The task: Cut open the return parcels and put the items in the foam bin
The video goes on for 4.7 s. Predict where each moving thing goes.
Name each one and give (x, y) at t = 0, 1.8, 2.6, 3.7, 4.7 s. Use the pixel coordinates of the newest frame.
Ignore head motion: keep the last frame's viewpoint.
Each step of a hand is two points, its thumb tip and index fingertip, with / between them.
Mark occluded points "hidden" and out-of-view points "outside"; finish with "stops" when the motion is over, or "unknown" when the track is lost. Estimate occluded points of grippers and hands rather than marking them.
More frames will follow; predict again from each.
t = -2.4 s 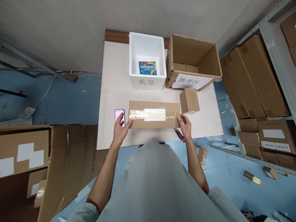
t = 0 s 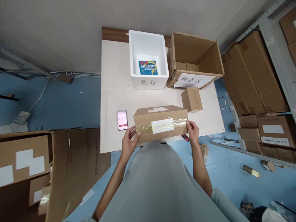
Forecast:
long taped cardboard parcel: (160, 123) (157, 113) (158, 113) (167, 120) (167, 121)
small cardboard box: (192, 99) (200, 98) stops
red and black utility knife: (185, 137) (185, 137) (186, 129) (160, 125) (153, 125)
right hand: (187, 121)/(186, 121) (205, 108)/(205, 104) (185, 126)/(184, 125) (158, 127)/(159, 124) (159, 123)/(155, 123)

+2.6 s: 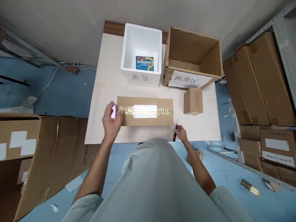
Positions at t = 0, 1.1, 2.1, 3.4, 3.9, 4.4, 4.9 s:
long taped cardboard parcel: (145, 112) (153, 119) (152, 120) (148, 117) (140, 115) (140, 114) (158, 116)
red and black utility knife: (175, 132) (137, 123) (131, 122) (186, 115) (180, 120) (178, 120) (185, 110)
left hand: (122, 109)/(115, 101) (125, 122)/(127, 116) (125, 124)/(127, 118) (133, 118)/(127, 113) (123, 115)/(119, 111) (124, 119)/(124, 108) (136, 120)/(136, 112)
right hand: (175, 129)/(175, 128) (134, 125)/(138, 122) (137, 121)/(135, 120) (185, 115)/(183, 115) (179, 116)/(177, 118) (180, 113)/(177, 115) (182, 110)/(181, 112)

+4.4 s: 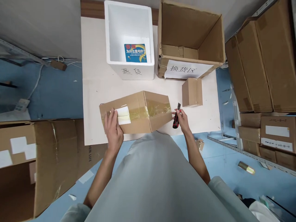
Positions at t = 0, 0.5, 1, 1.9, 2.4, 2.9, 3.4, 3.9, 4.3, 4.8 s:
long taped cardboard parcel: (136, 112) (150, 113) (130, 118) (129, 117) (137, 116) (145, 114) (149, 112) (147, 112) (144, 113) (144, 114)
red and black utility knife: (177, 117) (183, 108) (148, 123) (121, 128) (165, 115) (181, 128) (179, 120) (175, 113) (176, 113) (177, 122)
left hand: (118, 121)/(116, 109) (132, 121)/(131, 111) (111, 112)/(118, 104) (113, 113)/(117, 105) (113, 112)/(115, 106) (139, 109)/(136, 96) (172, 113)/(174, 109) stops
right hand: (178, 109)/(175, 111) (180, 108)/(179, 109) (142, 124)/(146, 121) (122, 143)/(126, 126) (155, 120)/(164, 112) (180, 123)/(180, 120) (180, 123)/(179, 115) (177, 120)/(178, 111) (177, 121)/(178, 112) (179, 129)/(180, 121)

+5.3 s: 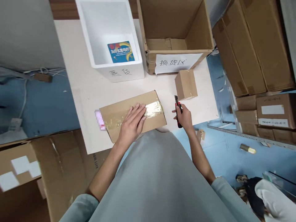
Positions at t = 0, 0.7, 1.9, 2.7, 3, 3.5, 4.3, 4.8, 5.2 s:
long taped cardboard parcel: (133, 115) (124, 122) (135, 121) (139, 122) (144, 120) (149, 117) (147, 116) (145, 115) (137, 117)
red and black utility knife: (179, 111) (165, 113) (131, 125) (157, 117) (182, 108) (182, 106) (182, 106) (176, 110) (172, 115)
left hand: (145, 119)/(148, 108) (102, 138)/(99, 126) (120, 130)/(122, 120) (120, 131)/(122, 121) (122, 128)/(123, 119) (126, 125)/(123, 118) (129, 121)/(120, 117) (121, 122)/(114, 118) (105, 128)/(101, 122)
right hand: (177, 107)/(175, 108) (164, 108)/(164, 109) (134, 124)/(136, 123) (166, 115)/(162, 114) (186, 107)/(184, 107) (186, 106)/(184, 106) (188, 103)/(183, 105) (176, 109)/(172, 110) (172, 112)/(169, 113)

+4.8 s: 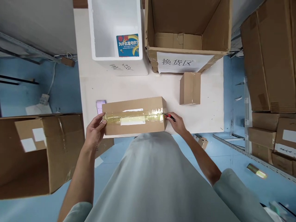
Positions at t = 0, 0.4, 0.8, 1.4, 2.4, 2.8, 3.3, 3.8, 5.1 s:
long taped cardboard parcel: (135, 116) (128, 117) (143, 115) (126, 119) (126, 118) (128, 116) (135, 115) (137, 113) (136, 117)
red and black utility knife: (170, 117) (166, 121) (177, 115) (138, 129) (117, 133) (120, 146) (180, 118) (177, 121) (172, 121)
left hand: (108, 120)/(105, 113) (94, 122)/(93, 115) (124, 122)/(123, 116) (105, 111)/(113, 99) (113, 111)/(119, 105) (113, 109)/(119, 102) (115, 119)/(109, 101) (158, 117)/(163, 106) (163, 116)/(171, 112)
right hand: (168, 117)/(166, 116) (165, 117)/(164, 117) (172, 116)/(175, 112) (131, 133)/(140, 125) (114, 143)/(122, 130) (116, 152)/(124, 140) (175, 119)/(180, 115) (175, 123)/(177, 117) (171, 126)/(173, 120)

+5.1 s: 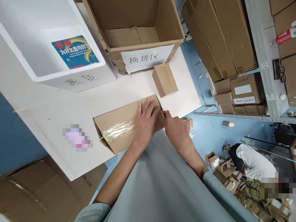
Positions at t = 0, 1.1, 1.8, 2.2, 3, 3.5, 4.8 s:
long taped cardboard parcel: (129, 124) (125, 123) (107, 130) (136, 121) (126, 130) (124, 131) (117, 124)
red and black utility knife: (164, 113) (167, 110) (151, 113) (170, 112) (119, 136) (115, 138) (158, 108)
left hand: (155, 112)/(160, 106) (105, 131)/(82, 121) (68, 157)/(55, 150) (109, 131)/(111, 126) (114, 143)/(109, 127) (114, 143)/(109, 127) (80, 141)/(78, 143)
right hand: (166, 118)/(165, 112) (165, 106)/(164, 109) (147, 107)/(150, 112) (168, 109)/(168, 110) (124, 138)/(121, 131) (125, 136)/(118, 133) (157, 112)/(158, 107)

